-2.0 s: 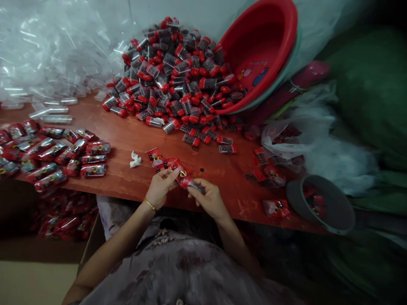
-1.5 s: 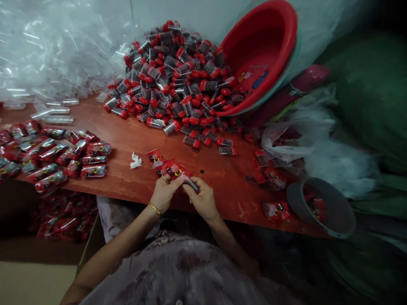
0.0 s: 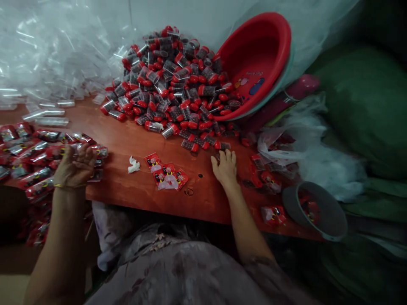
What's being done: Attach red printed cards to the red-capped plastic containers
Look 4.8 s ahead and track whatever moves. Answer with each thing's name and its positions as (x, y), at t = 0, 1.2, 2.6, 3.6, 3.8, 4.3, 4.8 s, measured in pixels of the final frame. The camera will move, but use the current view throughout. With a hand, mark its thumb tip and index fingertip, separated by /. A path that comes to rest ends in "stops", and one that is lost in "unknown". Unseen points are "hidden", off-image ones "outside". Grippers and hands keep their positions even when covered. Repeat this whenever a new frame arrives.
red-capped plastic container: (227, 156) (227, 156) (198, 193) (185, 185) (177, 177) (166, 173) hidden
red printed card sleeve: (177, 175) (174, 168) (178, 176) (178, 173) (173, 169) (163, 168) hidden
left hand: (71, 145)/(88, 147) (177, 175)/(172, 165) (179, 174)/(177, 180) (185, 181)/(184, 184) (178, 175)/(178, 179) (168, 175)/(169, 174) (81, 143)/(93, 147)
right hand: (212, 157)/(217, 151) (181, 173)/(178, 181) (198, 196)/(199, 193) (193, 183)/(190, 184) (185, 181)/(185, 182) (174, 180)/(174, 176) (183, 144)/(187, 138)

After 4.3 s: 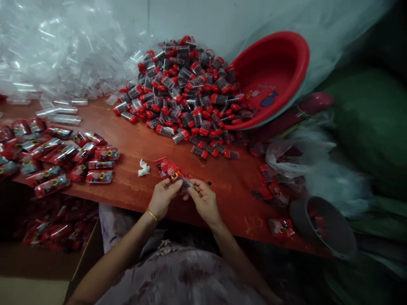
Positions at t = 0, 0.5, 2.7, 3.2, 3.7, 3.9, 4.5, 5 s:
red-capped plastic container: (200, 152) (201, 148) (223, 181) (223, 181) (223, 181) (223, 181) (223, 181) (220, 195)
red printed card sleeve: hidden hidden (189, 180) (183, 170) (196, 168) (191, 169) (194, 182) (193, 182)
left hand: (184, 181)/(182, 180) (97, 142)/(109, 148) (190, 171)/(183, 176) (192, 176)/(184, 150) (200, 173)/(193, 175) (194, 170)/(183, 175) (192, 177)/(183, 181) (193, 178)/(186, 184)
right hand: (188, 186)/(187, 182) (195, 150)/(198, 144) (203, 168)/(204, 182) (203, 166)/(200, 169) (200, 172)/(193, 174) (206, 175)/(197, 176) (231, 194)/(232, 186) (218, 199)/(214, 194)

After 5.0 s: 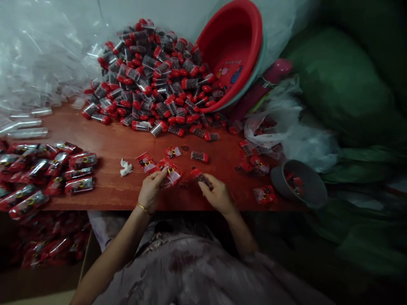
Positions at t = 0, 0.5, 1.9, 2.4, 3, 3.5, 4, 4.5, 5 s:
red-capped plastic container: (202, 178) (189, 193) (191, 195) (189, 190) (182, 184) (182, 179) (128, 163) hidden hidden
red printed card sleeve: (171, 172) (175, 175) (177, 178) (175, 177) (174, 174) (173, 174) (124, 160) hidden hidden
left hand: (169, 168)/(166, 176) (173, 170)/(172, 179) (177, 174)/(176, 181) (181, 177)/(178, 182) (184, 179)/(181, 181) (183, 179)/(183, 183) (128, 164)/(133, 167) (175, 176)/(175, 166) (175, 156)/(171, 147)
right hand: (201, 182)/(198, 179) (190, 196)/(185, 195) (192, 196)/(187, 196) (192, 193)/(187, 192) (185, 189)/(185, 193) (183, 187)/(184, 189) (179, 165)/(182, 156) (198, 168)/(201, 160) (198, 167)/(200, 162)

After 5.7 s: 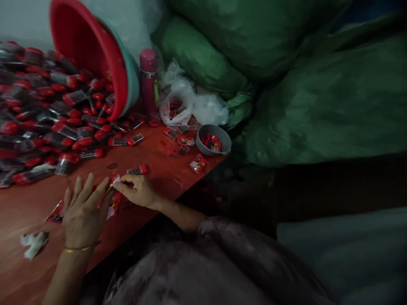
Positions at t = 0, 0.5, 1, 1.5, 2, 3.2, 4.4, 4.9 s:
red-capped plastic container: (137, 171) (137, 171) (137, 171) (137, 171) (137, 171) (139, 182) (142, 177) (129, 212)
red printed card sleeve: (114, 182) (112, 196) (124, 193) (123, 201) (103, 207) (56, 236) (72, 226) (67, 236)
left hand: (111, 192)/(105, 177) (112, 198)/(110, 207) (117, 199)/(118, 198) (121, 200)/(120, 202) (110, 207)/(110, 210) (78, 219)/(89, 224) (87, 216)/(95, 221) (89, 219)/(99, 215)
right hand: (113, 185)/(118, 190) (113, 196)/(118, 198) (120, 192)/(122, 198) (129, 196)/(134, 208) (123, 200)/(134, 208) (145, 181)/(136, 176) (139, 181)/(146, 177) (129, 211)/(131, 207)

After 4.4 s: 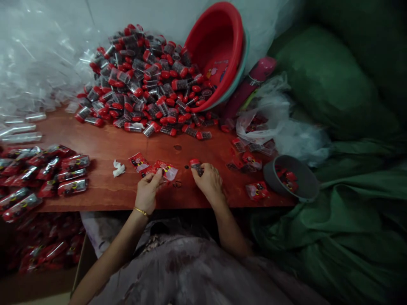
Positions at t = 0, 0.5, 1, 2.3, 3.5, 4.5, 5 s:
red-capped plastic container: (197, 167) (188, 188) (179, 187) (161, 180) hidden hidden hidden
red printed card sleeve: (166, 171) (166, 175) (166, 174) (153, 176) hidden hidden hidden
left hand: (163, 170)/(161, 178) (164, 173)/(165, 175) (171, 177)/(169, 174) (160, 173)/(165, 177) (168, 176)/(172, 177) (150, 178)/(151, 172) (137, 164)/(136, 159)
right hand: (194, 169)/(200, 168) (190, 187)/(189, 184) (181, 184)/(180, 183) (164, 184)/(163, 184) (160, 183)/(173, 189) (175, 182)/(175, 186) (174, 182)/(174, 186)

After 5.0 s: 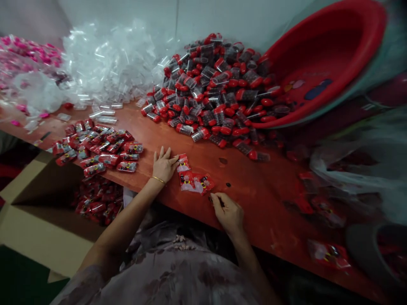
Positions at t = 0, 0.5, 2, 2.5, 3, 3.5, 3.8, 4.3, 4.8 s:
red-capped plastic container: (259, 156) (259, 156) (245, 169) (228, 197) (218, 194) (212, 185) (211, 184) (206, 181) (152, 156)
red printed card sleeve: (182, 163) (191, 159) (206, 170) (206, 179) (204, 179) (201, 172) (203, 170) (197, 173) (146, 155)
left hand: (179, 163)/(179, 157) (187, 162)/(188, 158) (205, 169)/(196, 174) (204, 177)/(200, 181) (209, 180)/(206, 177) (211, 177)/(209, 181) (212, 178)/(210, 177) (210, 180)/(210, 186) (152, 151)/(158, 155)
right hand: (213, 195)/(211, 198) (214, 185)/(213, 181) (244, 173)/(250, 165) (225, 205)/(228, 192) (216, 200)/(219, 187) (211, 189)/(213, 177) (207, 189)/(211, 178) (206, 188)/(204, 191) (202, 185)/(201, 189)

